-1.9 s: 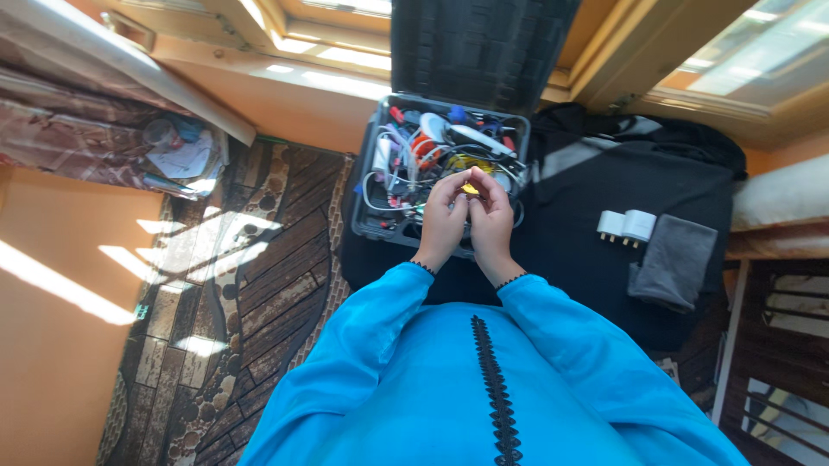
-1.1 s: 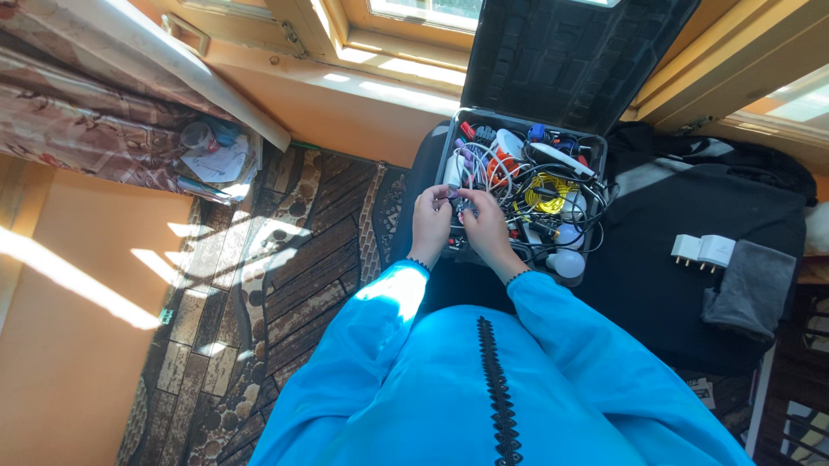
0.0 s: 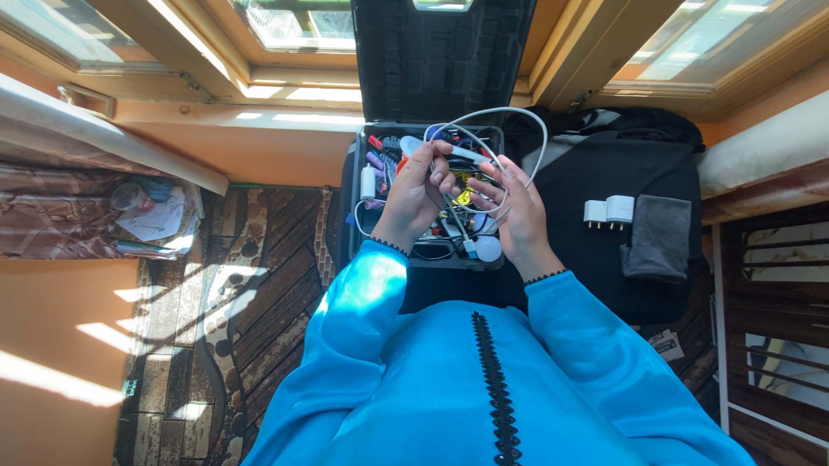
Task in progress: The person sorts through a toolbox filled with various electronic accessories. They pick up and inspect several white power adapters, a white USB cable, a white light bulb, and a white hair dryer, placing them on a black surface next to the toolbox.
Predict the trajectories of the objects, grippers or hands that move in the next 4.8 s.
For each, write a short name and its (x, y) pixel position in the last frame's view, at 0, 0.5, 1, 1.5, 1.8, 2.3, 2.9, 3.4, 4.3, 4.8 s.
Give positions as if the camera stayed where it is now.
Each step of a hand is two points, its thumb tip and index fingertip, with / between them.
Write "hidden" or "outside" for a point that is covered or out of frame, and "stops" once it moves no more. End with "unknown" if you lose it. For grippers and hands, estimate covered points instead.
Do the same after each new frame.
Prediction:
white USB cable: (492, 142) (513, 162) (537, 151) (533, 170) (500, 149) (539, 167) (494, 158) (548, 137) (437, 149) (530, 151)
left hand: (422, 142)/(446, 150) (454, 156)/(470, 142) (476, 169)/(515, 178) (462, 185)/(484, 181) (429, 162)/(438, 144) (471, 173)/(460, 131) (416, 131)/(440, 123) (513, 166)/(522, 140) (397, 117)/(412, 94) (492, 172)/(530, 204)
right hand: (513, 174)/(501, 159) (557, 171)/(539, 157) (571, 162)/(567, 146) (580, 157)/(572, 152) (581, 155)/(578, 153) (582, 153)/(574, 141) (564, 161)/(555, 167) (551, 152)/(536, 142) (516, 189)/(505, 183) (566, 152)/(551, 141)

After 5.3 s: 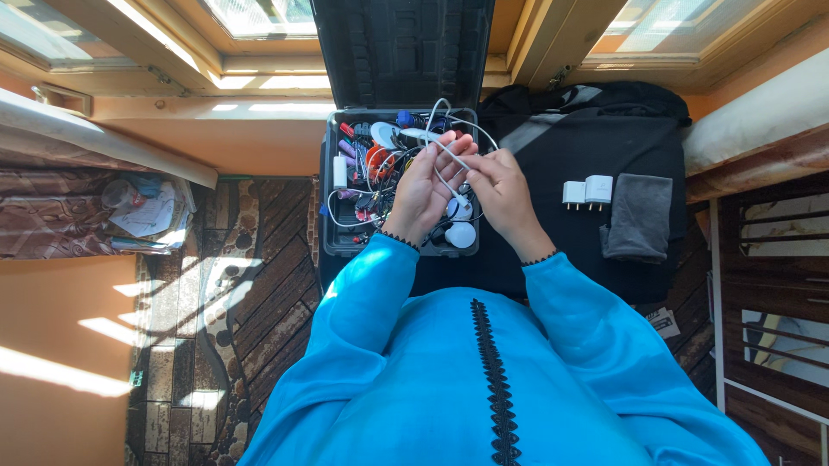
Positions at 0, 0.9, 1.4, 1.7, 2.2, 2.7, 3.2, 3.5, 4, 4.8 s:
white USB cable: (451, 148) (450, 152) (467, 166) (487, 161) (492, 145) (481, 140) (509, 144) (524, 145) (437, 156) (462, 196)
left hand: (429, 144)/(453, 135) (410, 135)/(429, 126) (420, 146)/(433, 144) (463, 160)/(483, 175) (474, 171)/(490, 185) (462, 162)/(481, 163) (460, 177)/(457, 200) (462, 194)/(464, 213) (407, 130)/(440, 112) (462, 156)/(483, 158)
right hand: (469, 172)/(458, 157) (500, 166)/(497, 149) (573, 133)/(577, 116) (530, 142)/(530, 126) (533, 139)/(533, 120) (472, 173)/(466, 153) (527, 146)/(506, 150) (523, 142)/(505, 151) (457, 177)/(448, 189) (476, 173)/(460, 179)

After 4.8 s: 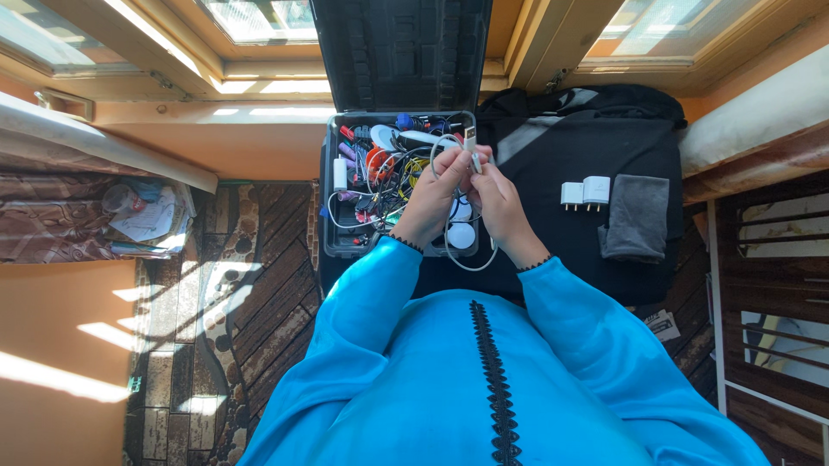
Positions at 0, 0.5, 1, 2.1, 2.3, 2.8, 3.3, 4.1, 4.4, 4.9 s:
white USB cable: (464, 194) (471, 188) (467, 192) (466, 226) (479, 178) (468, 229) (472, 203) (470, 182) (460, 186) (472, 140)
left hand: (463, 154)/(484, 156) (458, 149)/(477, 155) (466, 153)/(484, 148) (402, 135)/(426, 148) (356, 132)/(374, 147) (441, 153)/(447, 146) (460, 156)/(491, 152) (453, 146)/(466, 156) (442, 136)/(454, 145) (467, 147)/(493, 142)
right hand: (477, 171)/(461, 178) (510, 167)/(498, 160) (476, 163)/(486, 157) (541, 139)/(526, 136) (612, 129)/(600, 121) (498, 157)/(486, 157) (486, 166)/(473, 168) (469, 208)/(477, 201) (468, 215)/(459, 221) (473, 192)/(462, 193)

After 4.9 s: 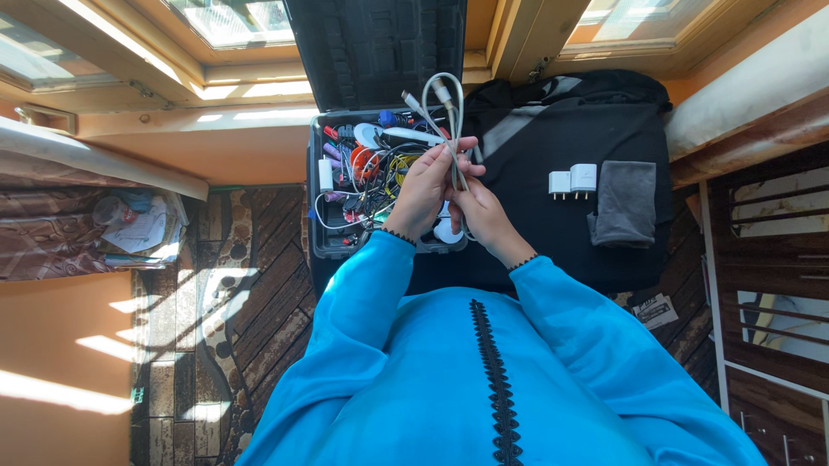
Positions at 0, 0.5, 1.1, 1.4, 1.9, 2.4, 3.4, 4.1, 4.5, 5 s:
white USB cable: (451, 136) (457, 150) (469, 148) (469, 160) (466, 177) (458, 170) (459, 182) (457, 205) (456, 210) (470, 157)
left hand: (446, 143)/(472, 137) (452, 152)/(471, 152) (467, 169)/(477, 168) (468, 173)/(475, 160) (455, 162)/(465, 138) (456, 163)/(453, 136) (458, 164)/(450, 145) (426, 162)/(429, 159) (418, 148)/(429, 143) (479, 188)/(473, 175)
right hand: (456, 188)/(445, 190) (471, 179)/(462, 181) (464, 152)/(474, 134) (447, 159)/(467, 154) (460, 151)/(461, 148) (457, 152)/(459, 143) (470, 152)/(465, 145) (490, 143)/(472, 145) (498, 139)/(472, 136) (472, 151)/(464, 143)

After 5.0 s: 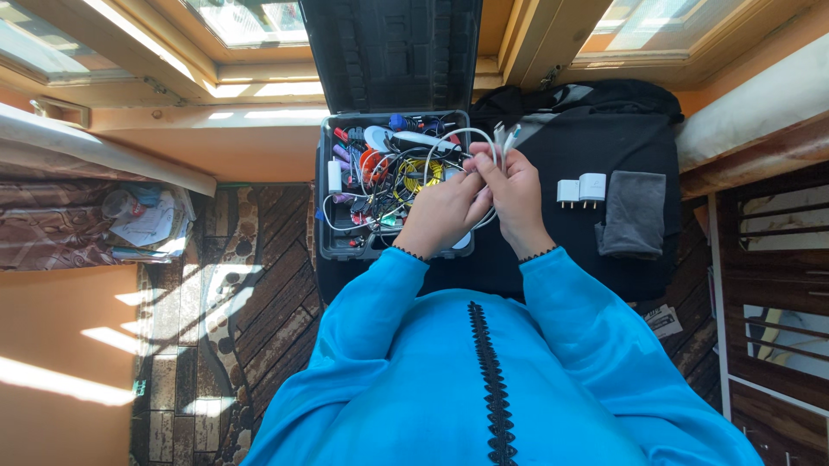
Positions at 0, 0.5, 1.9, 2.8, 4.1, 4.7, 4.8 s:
white USB cable: (482, 162) (487, 200) (522, 180) (536, 181) (520, 184) stops
white power adapter: (334, 176) (334, 176) (334, 176) (334, 176) (334, 176) (315, 180) (317, 178)
left hand: (490, 193)/(484, 180) (475, 175)/(472, 157) (497, 147)/(519, 137) (495, 171)/(498, 177) (343, 181)/(356, 171) (294, 183)/(307, 181) (293, 181)/(307, 179)
right hand: (484, 156)/(476, 148) (512, 143)/(479, 155) (590, 196)/(586, 193) (582, 191)/(587, 180) (384, 176)/(380, 165) (303, 192)/(306, 176) (297, 190)/(310, 175)

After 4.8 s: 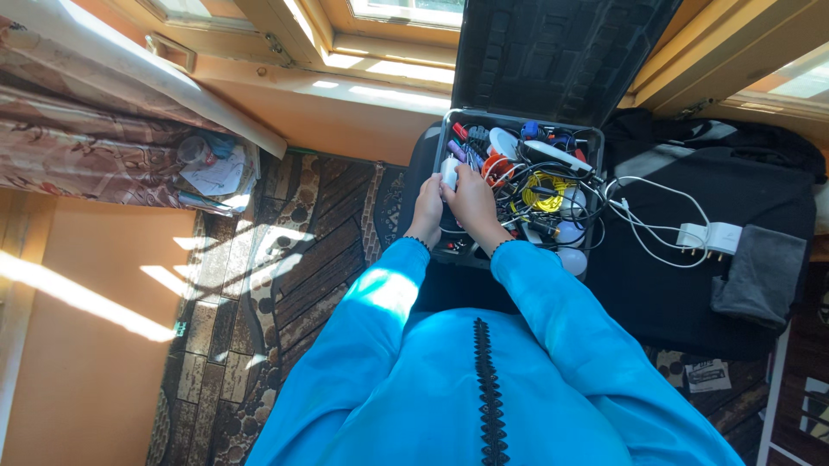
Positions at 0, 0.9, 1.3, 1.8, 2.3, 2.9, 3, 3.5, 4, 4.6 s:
white power adapter: (449, 173) (452, 206) (448, 198) (530, 214) (573, 200) (577, 192) (579, 190) (575, 203) (579, 202) (597, 204)
left hand: (436, 174)/(444, 173) (446, 200)/(440, 196) (436, 197)/(438, 191) (513, 219)/(509, 210) (564, 205)/(559, 203) (593, 220)/(573, 207) (584, 213)/(573, 206) (575, 220)/(562, 210) (574, 211)/(573, 186) (586, 207)/(596, 203)
right hand: (444, 186)/(458, 172) (446, 221)/(458, 201) (452, 221)/(458, 206) (557, 221)/(564, 211) (619, 211)/(618, 201) (616, 219)/(616, 191) (620, 218)/(618, 192) (608, 227)/(619, 195) (622, 224)/(623, 193) (636, 229)/(647, 192)

